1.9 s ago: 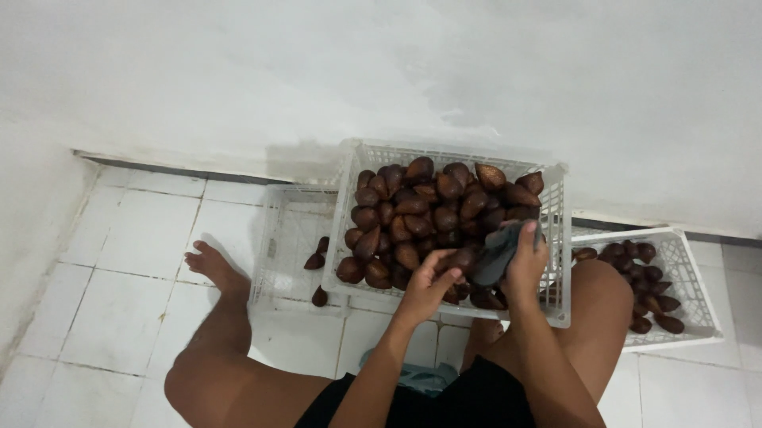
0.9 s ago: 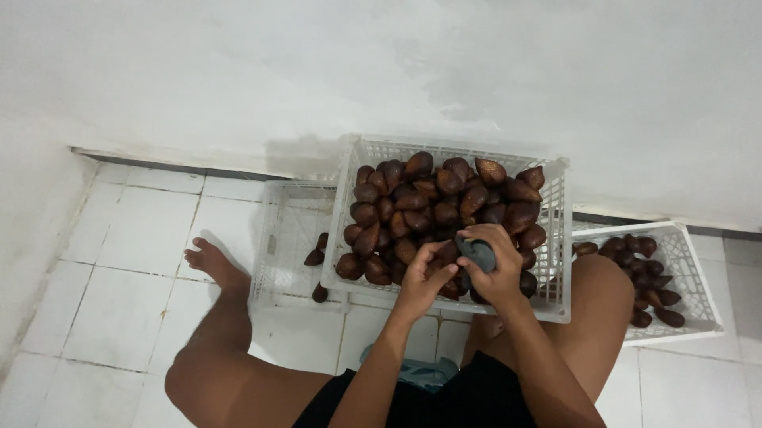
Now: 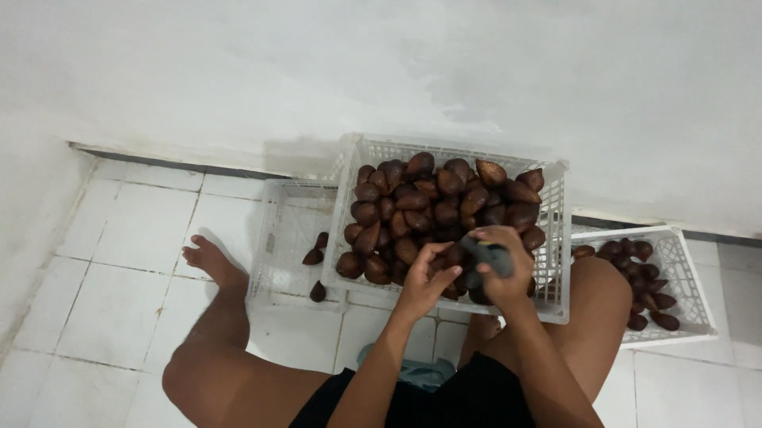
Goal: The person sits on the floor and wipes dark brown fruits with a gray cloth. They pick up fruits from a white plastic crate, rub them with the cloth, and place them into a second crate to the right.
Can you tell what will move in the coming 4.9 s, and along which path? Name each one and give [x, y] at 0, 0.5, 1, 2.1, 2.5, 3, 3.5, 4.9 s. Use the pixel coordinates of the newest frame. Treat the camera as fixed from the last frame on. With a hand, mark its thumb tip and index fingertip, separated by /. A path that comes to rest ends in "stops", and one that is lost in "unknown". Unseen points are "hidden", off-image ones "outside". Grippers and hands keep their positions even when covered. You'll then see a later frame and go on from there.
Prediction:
gray cloth with yellow edge: [488, 258] [494, 248] [487, 241] [496, 241] [479, 235] [487, 249] [484, 232] [372, 235]
dark brown salak fruit: [450, 257] [450, 254] [455, 260] [448, 255] [455, 260] [451, 256] [458, 264] [316, 226]
left hand: [458, 267]/[452, 248] [448, 260]/[449, 241] [463, 271]/[462, 259] [452, 263]/[446, 235] [467, 276]/[460, 248] [463, 268]/[446, 243] [471, 280]/[459, 252] [316, 240]/[301, 213]
right hand: [476, 267]/[479, 237] [498, 223]/[489, 222] [465, 227]/[475, 244] [532, 207]/[503, 221] [474, 223]/[475, 245] [499, 228]/[489, 239] [471, 218]/[485, 222] [355, 247]/[369, 202]

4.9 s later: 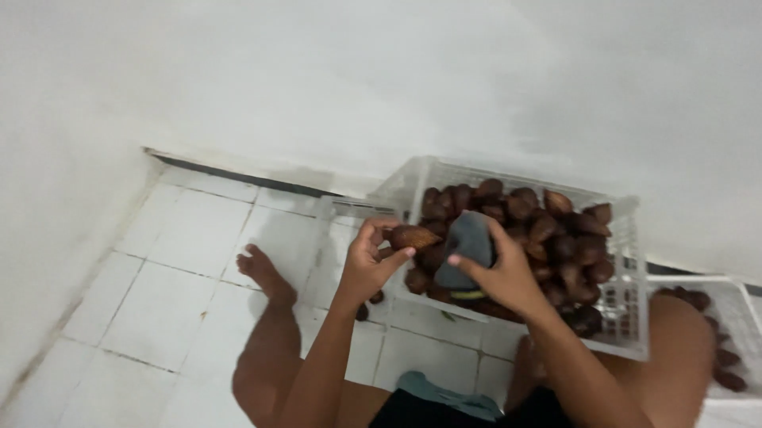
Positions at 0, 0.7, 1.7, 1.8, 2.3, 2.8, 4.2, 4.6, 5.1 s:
gray cloth with yellow edge: [466, 251] [336, 297] [362, 310] [363, 312] [304, 300] [382, 276] [647, 257] [641, 268] [622, 280]
dark brown salak fruit: [413, 238] [321, 268] hidden hidden hidden hidden hidden hidden hidden
left hand: [413, 251]/[398, 225] [272, 239]/[268, 235] [278, 240]/[270, 232] [289, 245]/[279, 236] [304, 261]/[292, 250] [353, 232]/[363, 242] [627, 268]/[602, 220] [624, 251]/[616, 243] [616, 257]/[604, 229]
right hand: [450, 261]/[463, 219] [323, 270]/[339, 273] [341, 292]/[364, 284] [341, 291]/[363, 283] [294, 282]/[305, 268] [389, 324]/[400, 251] [629, 288]/[655, 249] [672, 296]/[666, 245] [603, 304]/[626, 262]

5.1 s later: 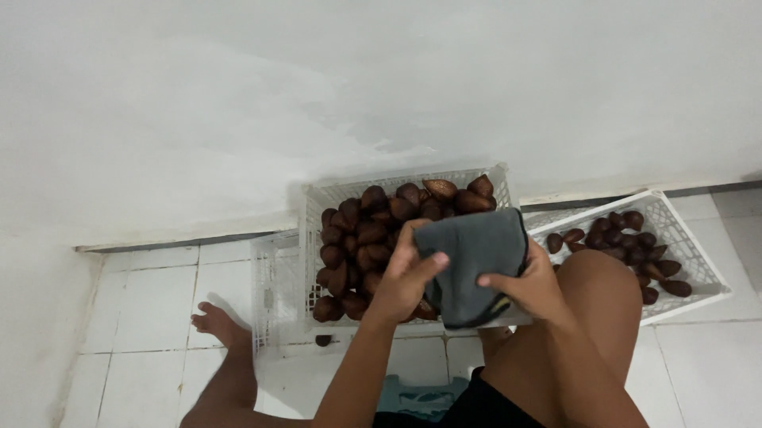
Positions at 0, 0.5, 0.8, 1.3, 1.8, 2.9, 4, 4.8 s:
gray cloth with yellow edge: [475, 265] [494, 249] [493, 265] [480, 253] [466, 262] [447, 255] [509, 211] [507, 216]
left hand: [445, 254]/[434, 227] [448, 242]/[448, 242] [470, 252]/[470, 245] [424, 231]/[420, 231] [458, 252]/[448, 250] [439, 223]/[439, 220] [387, 250]/[384, 242] [376, 265]/[372, 244]
right hand: [477, 287]/[491, 239] [494, 256]/[528, 216] [492, 281]/[518, 234] [503, 253]/[515, 233] [506, 231]/[533, 204] [450, 291]/[453, 246] [511, 222]/[526, 217] [511, 231]/[532, 206]

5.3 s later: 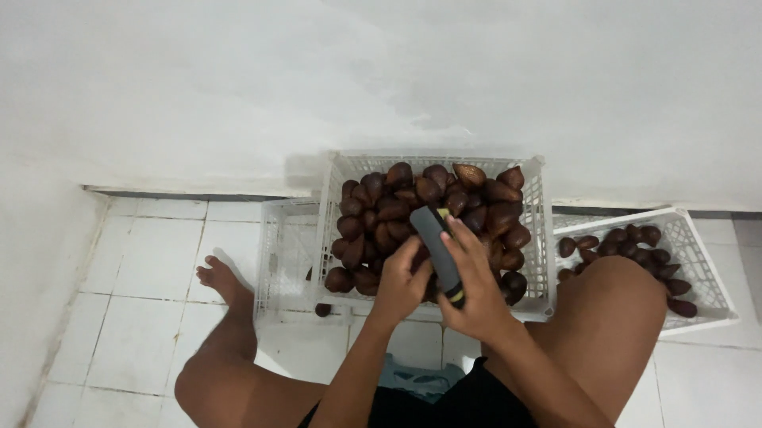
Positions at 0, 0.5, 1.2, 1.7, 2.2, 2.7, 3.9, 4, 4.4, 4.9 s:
gray cloth with yellow edge: [438, 251] [469, 238] [465, 246] [453, 242] [444, 246] [470, 252] [473, 245] [472, 247] [451, 246] [455, 247]
reddish brown salak fruit: [420, 253] [423, 238] [434, 239] [433, 250] [421, 247] [432, 240] [436, 242] [436, 242] [429, 247] [421, 239]
left hand: [434, 255]/[441, 230] [421, 248]/[418, 227] [443, 250]/[435, 223] [443, 259]/[438, 241] [436, 248]/[426, 237] [439, 251]/[424, 230] [442, 257]/[428, 225] [442, 254]/[427, 223] [444, 260]/[433, 237] [433, 246]/[428, 224]
right hand: [441, 283]/[441, 230] [470, 253]/[486, 215] [472, 231]/[462, 219] [452, 265]/[452, 220] [444, 271]/[437, 230] [476, 240]/[475, 240] [485, 253]/[484, 211] [488, 255]/[486, 212] [446, 276]/[452, 230] [453, 280]/[463, 231]

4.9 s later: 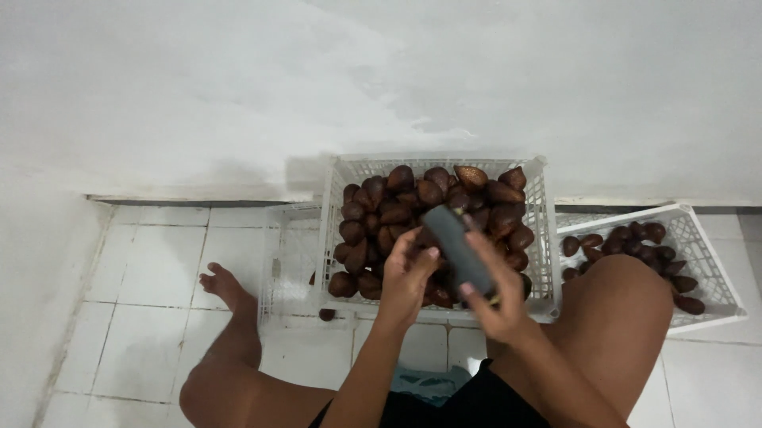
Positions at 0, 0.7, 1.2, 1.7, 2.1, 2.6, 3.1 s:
gray cloth with yellow edge: [458, 251] [458, 249] [477, 247] [464, 244] [486, 233] [453, 240] [442, 245]
reddish brown salak fruit: [424, 243] [423, 242] [432, 249] [441, 244] [413, 232] [431, 242] [414, 237]
left hand: [436, 250]/[430, 227] [432, 250]/[425, 226] [436, 264]/[425, 231] [452, 259]/[429, 237] [424, 240]/[408, 230] [431, 255]/[425, 234] [419, 245]/[414, 228]
right hand: [457, 283]/[466, 235] [457, 276]/[466, 229] [499, 233]/[486, 238] [456, 252]/[463, 240] [487, 263]/[510, 218] [435, 271]/[454, 221] [450, 269]/[444, 227]

